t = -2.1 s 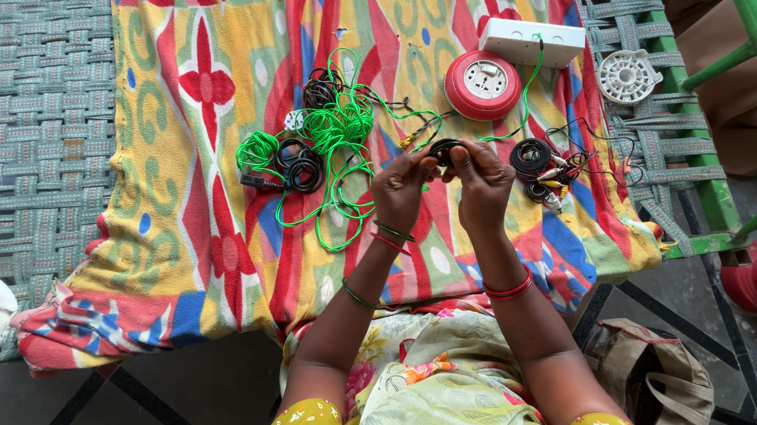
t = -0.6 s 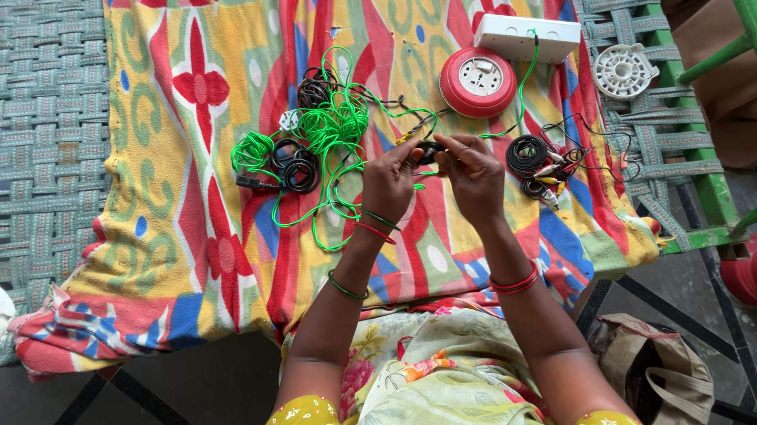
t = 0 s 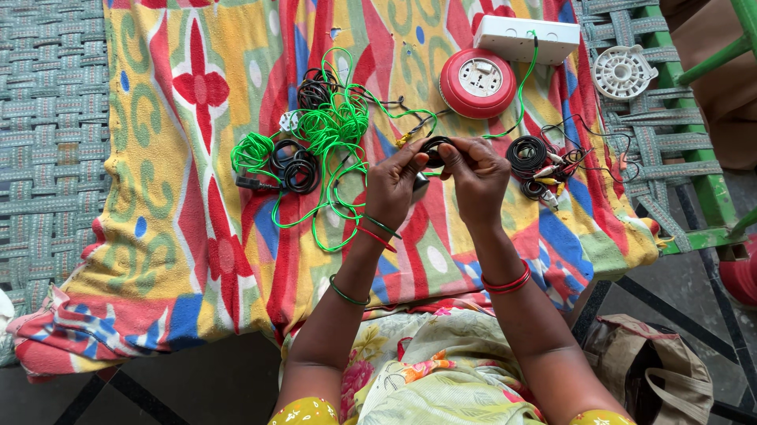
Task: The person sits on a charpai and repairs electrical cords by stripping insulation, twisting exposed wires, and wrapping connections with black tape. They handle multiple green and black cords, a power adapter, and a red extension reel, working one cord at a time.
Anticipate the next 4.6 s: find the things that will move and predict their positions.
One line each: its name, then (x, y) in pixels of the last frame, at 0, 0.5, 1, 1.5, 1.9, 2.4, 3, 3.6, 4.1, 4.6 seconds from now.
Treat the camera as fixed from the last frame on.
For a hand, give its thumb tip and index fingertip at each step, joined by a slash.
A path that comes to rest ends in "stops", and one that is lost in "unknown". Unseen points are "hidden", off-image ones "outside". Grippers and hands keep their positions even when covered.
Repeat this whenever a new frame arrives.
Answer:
black power adapter with coiled cord: (429, 161) (423, 165) (449, 178) (500, 196) (509, 198) (508, 201) (504, 198) stops
left hand: (425, 155)/(427, 137) (412, 158)/(415, 143) (433, 144)/(450, 141) (487, 157)/(497, 164) (497, 181)/(509, 160) (479, 189)/(499, 165) (491, 191)/(502, 169) (510, 197)/(503, 167) (410, 187)/(416, 166) (377, 196)/(356, 160)
right hand: (443, 147)/(442, 140) (429, 166)/(432, 164) (446, 170)/(441, 159) (494, 173)/(491, 174) (506, 169)/(506, 176) (504, 167)/(507, 162) (512, 168)/(515, 160) (520, 155)/(518, 150) (425, 163)/(425, 151) (393, 180)/(399, 152)

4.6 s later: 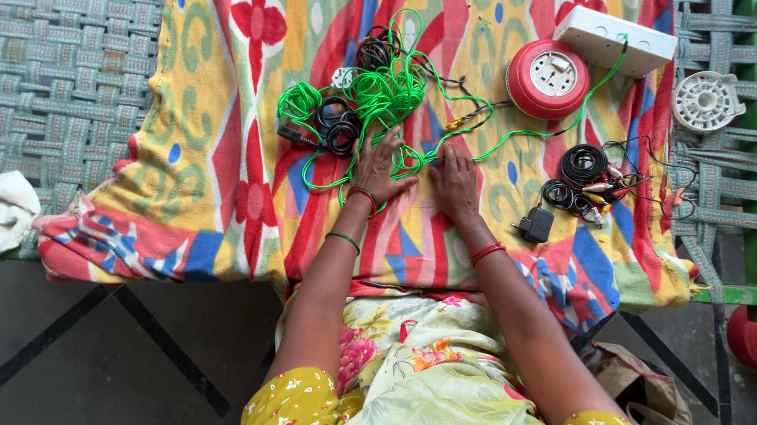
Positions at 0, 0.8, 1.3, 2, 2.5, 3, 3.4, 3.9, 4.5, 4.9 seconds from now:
left hand: (412, 183)/(400, 141) (334, 130)/(357, 143) (352, 132)/(370, 143) (356, 132)/(370, 143) (354, 143)/(368, 147) (355, 138)/(368, 142) (358, 138)/(369, 144) (366, 135)/(378, 142) (381, 123)/(393, 135) (433, 160)/(416, 122)
right hand: (432, 170)/(447, 143) (464, 156)/(468, 160) (459, 157)/(464, 161) (458, 152)/(462, 159) (456, 146)/(462, 157) (453, 142)/(461, 157) (457, 142)/(465, 155) (407, 157)/(400, 139) (503, 154)/(503, 130) (468, 131)/(461, 130)

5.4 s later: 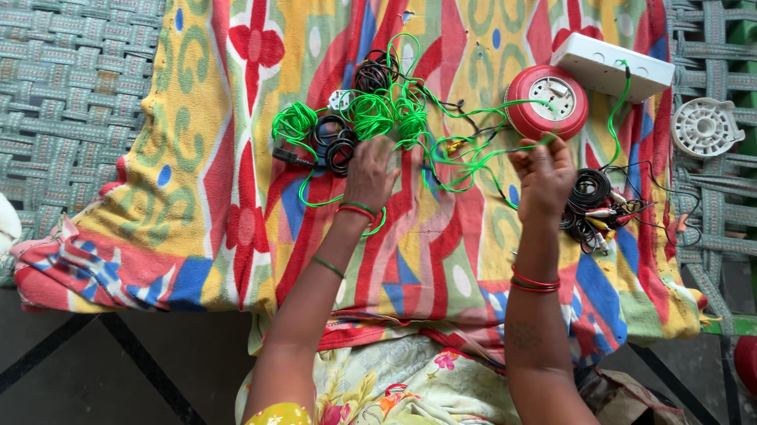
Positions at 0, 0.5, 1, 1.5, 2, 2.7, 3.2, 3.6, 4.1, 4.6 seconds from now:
tangled green cord with white plug: (388, 124) (391, 127) (399, 135) (400, 134) (398, 129) (403, 135) (401, 135) (408, 137) (407, 131) (412, 134)
left hand: (397, 172)/(389, 144) (400, 145)/(399, 139) (430, 181)/(429, 174) (446, 179)/(446, 171) (366, 138)/(367, 131) (432, 170)/(441, 162) (432, 171)/(420, 166) (451, 188)/(438, 176) (434, 152)/(423, 142) (419, 160)/(409, 155)
right hand: (543, 144)/(545, 136) (473, 164)/(481, 144) (498, 160)/(495, 157) (459, 192)/(459, 155) (563, 158)/(562, 158) (508, 181)/(502, 173) (457, 236)/(477, 158) (515, 180)/(505, 176) (496, 172)/(508, 153) (603, 160)/(604, 154)

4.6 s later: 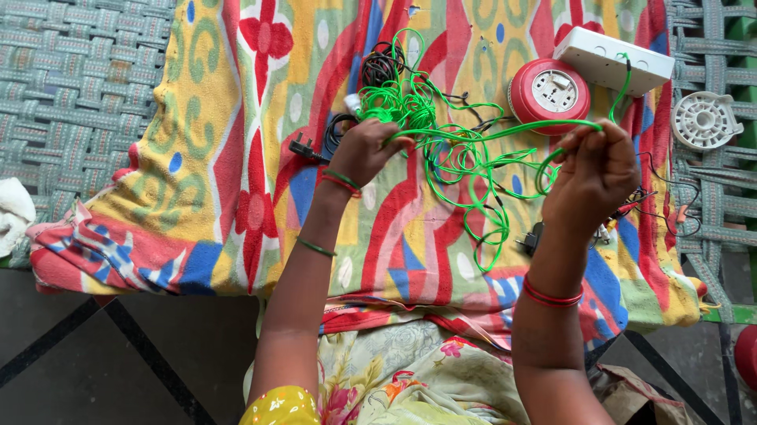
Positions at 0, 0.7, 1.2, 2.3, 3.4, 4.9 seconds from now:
left hand: (412, 144)/(402, 140) (448, 174)/(439, 158) (428, 144)/(416, 143) (375, 128)/(383, 120) (393, 138)/(387, 130) (398, 167)/(406, 139)
right hand: (587, 134)/(588, 128) (542, 147)/(539, 152) (564, 133)/(564, 128) (476, 144)/(488, 146) (449, 148)/(446, 140) (413, 154)/(408, 145)

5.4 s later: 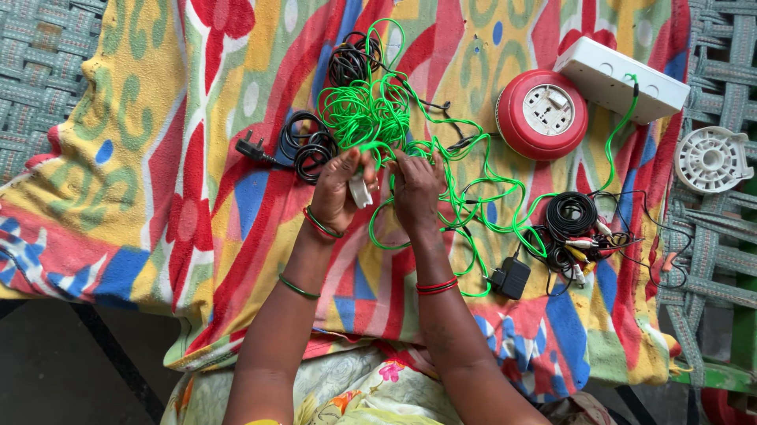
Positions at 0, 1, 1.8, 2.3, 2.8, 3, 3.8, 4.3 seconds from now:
tangled green cord with white plug: (376, 128) (368, 119) (365, 117) (365, 126) (364, 128) (363, 129) (358, 134) (367, 137)
left hand: (351, 152)/(366, 161) (376, 170)/(373, 158) (351, 137)/(365, 138) (364, 148)/(372, 141) (377, 163)/(378, 151) (378, 169)/(371, 163) (348, 148)/(363, 154) (367, 164)/(376, 157)
right hand: (392, 164)/(392, 151) (380, 166)/(390, 155) (378, 170)/(383, 159) (376, 176)/(374, 166) (379, 170)/(379, 160) (381, 167)/(388, 156) (370, 195)/(379, 193) (380, 196)/(383, 187)

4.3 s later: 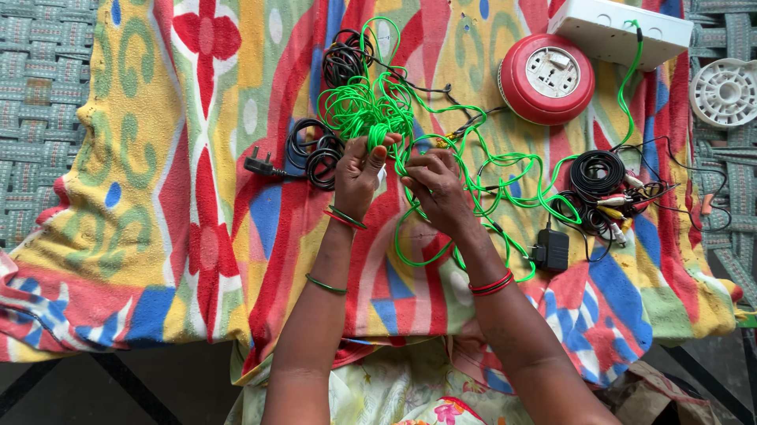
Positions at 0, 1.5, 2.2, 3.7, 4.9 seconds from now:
tangled green cord with white plug: (376, 123) (365, 115) (367, 117) (371, 112) (360, 111)
left hand: (383, 149)/(390, 141) (358, 131)/(365, 130) (407, 151)/(400, 146) (355, 123)/(364, 106) (294, 105)/(302, 90)
right hand: (401, 182)/(403, 172) (391, 165)/(390, 148) (405, 164)/(410, 154) (413, 144)/(418, 135) (481, 117)/(485, 109)

